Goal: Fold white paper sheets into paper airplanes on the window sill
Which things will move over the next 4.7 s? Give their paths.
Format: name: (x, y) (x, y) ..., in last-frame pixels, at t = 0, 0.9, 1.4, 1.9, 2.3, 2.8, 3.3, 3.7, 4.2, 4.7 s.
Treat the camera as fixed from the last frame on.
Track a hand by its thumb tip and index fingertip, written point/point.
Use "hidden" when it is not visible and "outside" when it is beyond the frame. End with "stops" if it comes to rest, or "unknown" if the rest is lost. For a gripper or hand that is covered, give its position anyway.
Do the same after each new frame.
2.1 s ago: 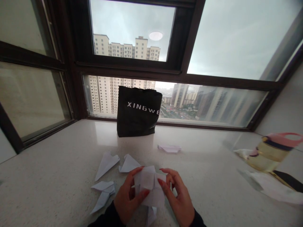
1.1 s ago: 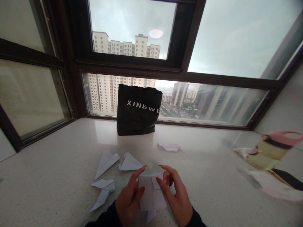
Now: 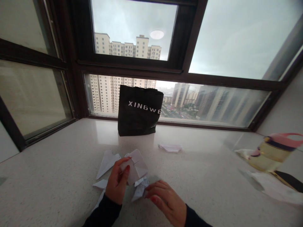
rectangular folded white paper: (135, 166) (151, 189) (151, 188) (153, 193) (157, 196) (154, 191) (152, 191) (152, 193) (157, 193) (153, 191)
bird-shaped folded white paper: (141, 186) (137, 176) stops
left hand: (129, 167)/(128, 161) (145, 186)/(144, 170) (144, 189)/(145, 188) (151, 197)/(151, 194) (151, 196)/(159, 192) (148, 192)/(150, 179) (150, 194)/(149, 180) (152, 200)/(150, 187) (153, 201)/(159, 185) (146, 188)/(149, 177)
right hand: (152, 197)/(144, 200) (156, 186)/(155, 189) (155, 194)/(157, 193) (156, 200)/(155, 198) (156, 199)/(157, 200) (156, 196)/(158, 200) (155, 197)/(153, 197) (157, 198)/(155, 201) (156, 197)/(156, 199) (156, 193)/(160, 196)

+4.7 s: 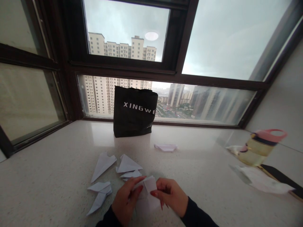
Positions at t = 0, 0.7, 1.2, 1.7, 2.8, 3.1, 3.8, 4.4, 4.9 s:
rectangular folded white paper: (147, 191) (148, 189) (171, 159) stops
triangular folded white paper: (128, 165) (128, 165) (128, 165) (128, 165) (136, 161) (145, 167) (151, 170) (151, 178) (151, 179)
triangular folded white paper: (103, 165) (103, 165) (103, 165) (103, 165) (103, 165) (103, 165) (109, 158) (137, 174) (138, 174)
left hand: (142, 188)/(145, 178) (145, 193)/(148, 181) (142, 198)/(151, 198) (140, 200)/(151, 205) (122, 172)/(131, 167) (130, 181)/(139, 182) (110, 161)/(105, 164) (145, 189)/(148, 182) (145, 188)/(149, 183)
right hand: (151, 193)/(156, 196) (153, 186)/(154, 190) (175, 156)/(176, 158) (176, 155)/(177, 155) (156, 179)/(152, 172) (158, 175)/(154, 175) (154, 182)/(156, 188) (145, 197)/(146, 185) (145, 194)/(159, 169)

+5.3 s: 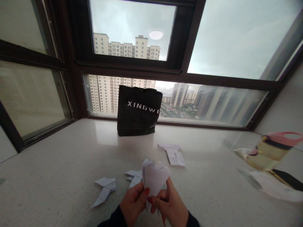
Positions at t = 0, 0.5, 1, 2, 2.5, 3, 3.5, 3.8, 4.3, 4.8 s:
triangular folded white paper: (156, 180) (156, 181) (158, 181) (155, 182) (155, 184) (156, 182) (162, 180) (157, 183) (157, 186) (155, 188)
triangular folded white paper: (145, 171) (147, 174) (147, 173) (142, 176) (143, 176) (144, 175) (145, 174) (141, 174) (135, 177) (138, 182)
left hand: (151, 190)/(156, 193) (150, 190)/(156, 189) (148, 187)/(154, 189) (147, 189)/(146, 177) unknown
right hand: (148, 197)/(157, 173) (158, 181)/(161, 183) (159, 182)/(158, 179) (156, 184)/(157, 188) (155, 186)/(153, 186) (158, 183)/(156, 184) (163, 178)/(159, 178) (159, 188)/(154, 184) (159, 192)/(156, 186) (157, 185)/(155, 182)

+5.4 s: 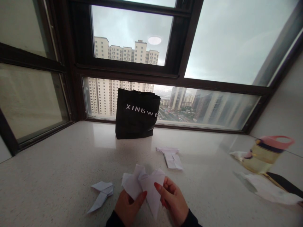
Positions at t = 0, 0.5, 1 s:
triangular folded white paper: (153, 189) (157, 184) (149, 193)
triangular folded white paper: (134, 185) (140, 186) (137, 187)
left hand: (147, 192)/(144, 189) (150, 201)/(151, 186) (148, 198)/(149, 198)
right hand: (156, 184)/(157, 188) (158, 185)/(155, 185) (148, 201)/(150, 199)

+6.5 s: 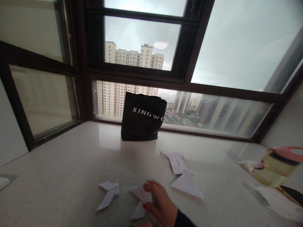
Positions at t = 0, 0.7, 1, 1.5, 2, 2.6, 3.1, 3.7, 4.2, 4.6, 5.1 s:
bird-shaped folded white paper: (142, 199) (154, 186) (153, 188) (151, 189) (152, 188) (159, 181) (161, 184) (158, 184) (156, 185) (155, 180) (153, 190)
bird-shaped folded white paper: (109, 192) (109, 192) (109, 192) (118, 186) (126, 180) (136, 176) (139, 172) (148, 179) (150, 180) (149, 177) (145, 187)
right hand: (149, 208)/(144, 193) (156, 189)/(155, 183) (156, 192)/(154, 178) (151, 195)/(151, 190) (152, 193)/(151, 187) (159, 185)/(159, 183) (159, 186)/(161, 185) (156, 187)/(159, 181) (154, 188)/(157, 185) (155, 186)/(157, 175) (151, 196)/(149, 190)

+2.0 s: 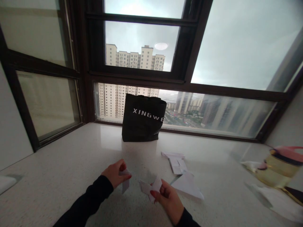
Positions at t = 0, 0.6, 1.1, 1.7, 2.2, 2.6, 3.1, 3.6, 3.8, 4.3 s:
bird-shaped folded white paper: (151, 189) (159, 181) (160, 185) (157, 185) (155, 186) (155, 180) (152, 191) (153, 189) (153, 189) (157, 193)
bird-shaped folded white paper: (126, 180) (135, 176) (139, 173) (147, 179) (149, 180) (149, 178) (145, 188) (146, 188) (145, 190) (151, 195)
left hand: (129, 178)/(125, 173) (134, 165)/(129, 173) (136, 167)/(133, 164) (147, 189)/(147, 179) (154, 196)/(153, 191) (150, 189)/(150, 187) (149, 187)/(149, 186) (148, 189)/(146, 190) (148, 194)/(146, 189) (149, 197)/(150, 199)
right hand: (152, 193)/(151, 188) (158, 185)/(159, 184) (158, 186)/(160, 185) (155, 187)/(158, 181) (153, 188)/(156, 186) (155, 187)/(157, 176) (151, 196)/(149, 191) (149, 198)/(149, 191) (150, 196)/(151, 192) (153, 204)/(154, 199)

